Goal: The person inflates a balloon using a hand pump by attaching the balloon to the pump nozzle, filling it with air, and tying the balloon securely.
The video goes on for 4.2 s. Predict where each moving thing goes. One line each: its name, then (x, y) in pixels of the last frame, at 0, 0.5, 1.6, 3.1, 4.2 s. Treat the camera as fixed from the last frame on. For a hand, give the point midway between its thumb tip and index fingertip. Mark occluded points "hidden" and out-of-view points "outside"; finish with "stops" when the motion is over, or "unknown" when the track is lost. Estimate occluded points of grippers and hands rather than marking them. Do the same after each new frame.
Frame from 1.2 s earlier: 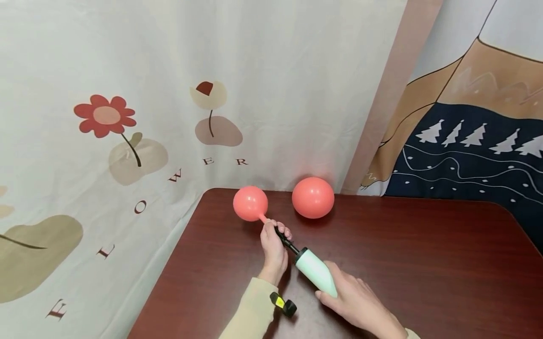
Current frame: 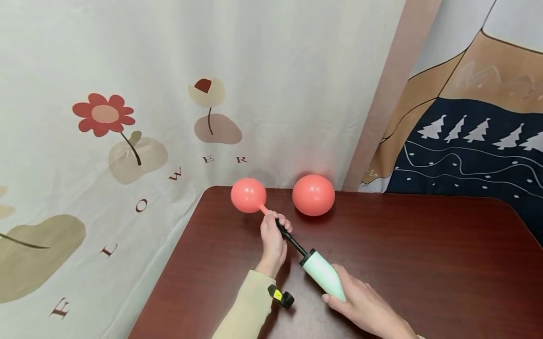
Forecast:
coral pink balloon: (249, 195) (252, 196) (255, 197) (240, 197) (237, 198)
mint green hand pump with black nozzle: (315, 265) (308, 260) (307, 258) (317, 273) (320, 274)
left hand: (269, 216) (267, 215) (266, 215) (260, 216) (255, 215)
right hand: (317, 283) (309, 278) (308, 276) (323, 294) (326, 295)

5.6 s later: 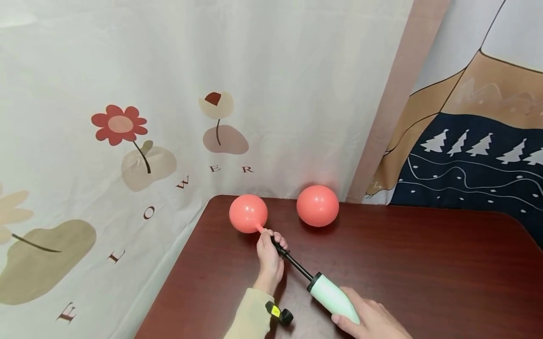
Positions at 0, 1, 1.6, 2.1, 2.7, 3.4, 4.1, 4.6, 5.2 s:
coral pink balloon: (249, 214) (242, 209) (263, 209) (241, 207) (259, 208) (241, 209) (258, 210) (243, 208) (254, 216)
mint green hand pump with black nozzle: (322, 287) (321, 289) (316, 275) (315, 279) (314, 275) (318, 278) (314, 271) (323, 285) (313, 274)
left hand: (264, 232) (256, 228) (282, 238) (262, 225) (275, 232) (260, 224) (279, 232) (259, 227) (279, 234)
right hand: (326, 304) (329, 315) (317, 296) (321, 302) (314, 294) (324, 299) (313, 287) (330, 307) (312, 289)

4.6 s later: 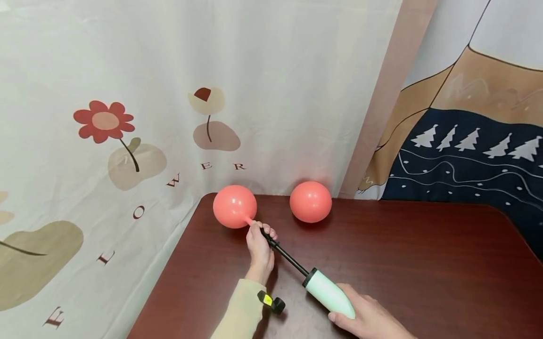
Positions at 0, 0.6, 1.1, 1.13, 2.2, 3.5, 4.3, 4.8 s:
coral pink balloon: (235, 206) (247, 214) (232, 209) (234, 207) (246, 212) (249, 191) (295, 199) (329, 207)
mint green hand pump with black nozzle: (316, 282) (306, 270) (316, 283) (316, 283) (306, 271) (415, 258) (419, 260) (429, 270)
left hand: (252, 225) (272, 232) (250, 225) (251, 225) (270, 231) (255, 234) (286, 248) (307, 256)
right hand: (323, 303) (305, 285) (323, 304) (323, 304) (305, 286) (416, 270) (415, 261) (351, 251)

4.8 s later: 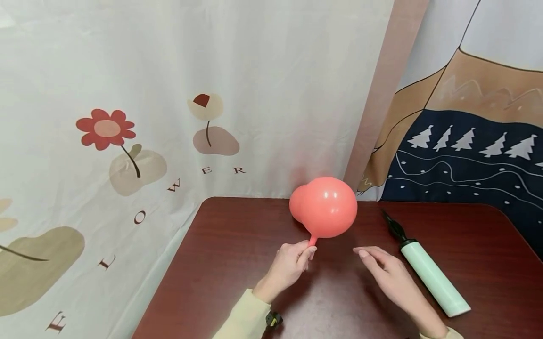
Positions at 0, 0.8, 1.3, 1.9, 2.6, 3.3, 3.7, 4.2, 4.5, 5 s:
coral pink balloon: (327, 207) (333, 217) (329, 217) (346, 207) (332, 203) (315, 218) (306, 228) (300, 242) (294, 241) (297, 245)
left hand: (306, 256) (322, 269) (323, 273) (316, 284) (327, 285) (312, 264) (320, 255) (319, 258) (312, 253) (315, 259)
right hand: (350, 251) (316, 255) (315, 253) (334, 236) (330, 236) (319, 251) (319, 256) (315, 261) (317, 260) (324, 263)

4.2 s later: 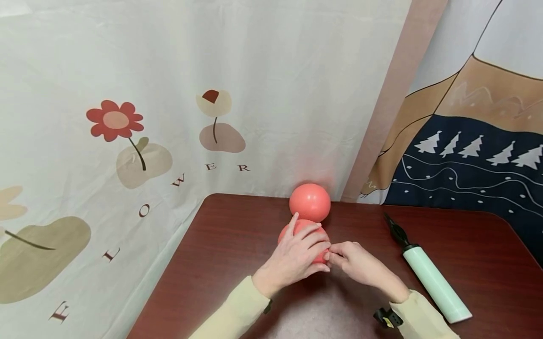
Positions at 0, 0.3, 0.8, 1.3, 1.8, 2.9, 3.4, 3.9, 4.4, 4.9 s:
coral pink balloon: (304, 242) (298, 240) (301, 245) (295, 264) (296, 269) (289, 256) (289, 253) (287, 251) (290, 259) (308, 296)
left hand: (322, 258) (316, 253) (319, 259) (320, 258) (317, 258) (309, 251) (308, 250) (308, 243) (311, 242) (332, 269)
right hand: (319, 261) (320, 260) (328, 264) (327, 262) (330, 265) (330, 261) (337, 259) (354, 251) (373, 236) (366, 220)

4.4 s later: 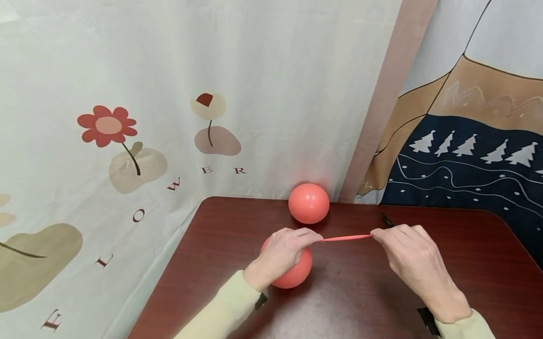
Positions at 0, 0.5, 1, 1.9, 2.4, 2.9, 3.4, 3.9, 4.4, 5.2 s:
coral pink balloon: (286, 261) (304, 297) (304, 310) (320, 283) (322, 283) (323, 281) (320, 281) (310, 245) (308, 258) (309, 290)
left hand: (307, 243) (328, 270) (317, 257) (307, 224) (314, 227) (313, 227) (319, 234) (321, 243) (318, 247) (319, 257)
right hand: (368, 236) (361, 221) (343, 230) (330, 247) (327, 253) (328, 254) (323, 252) (323, 255) (322, 255) (318, 253)

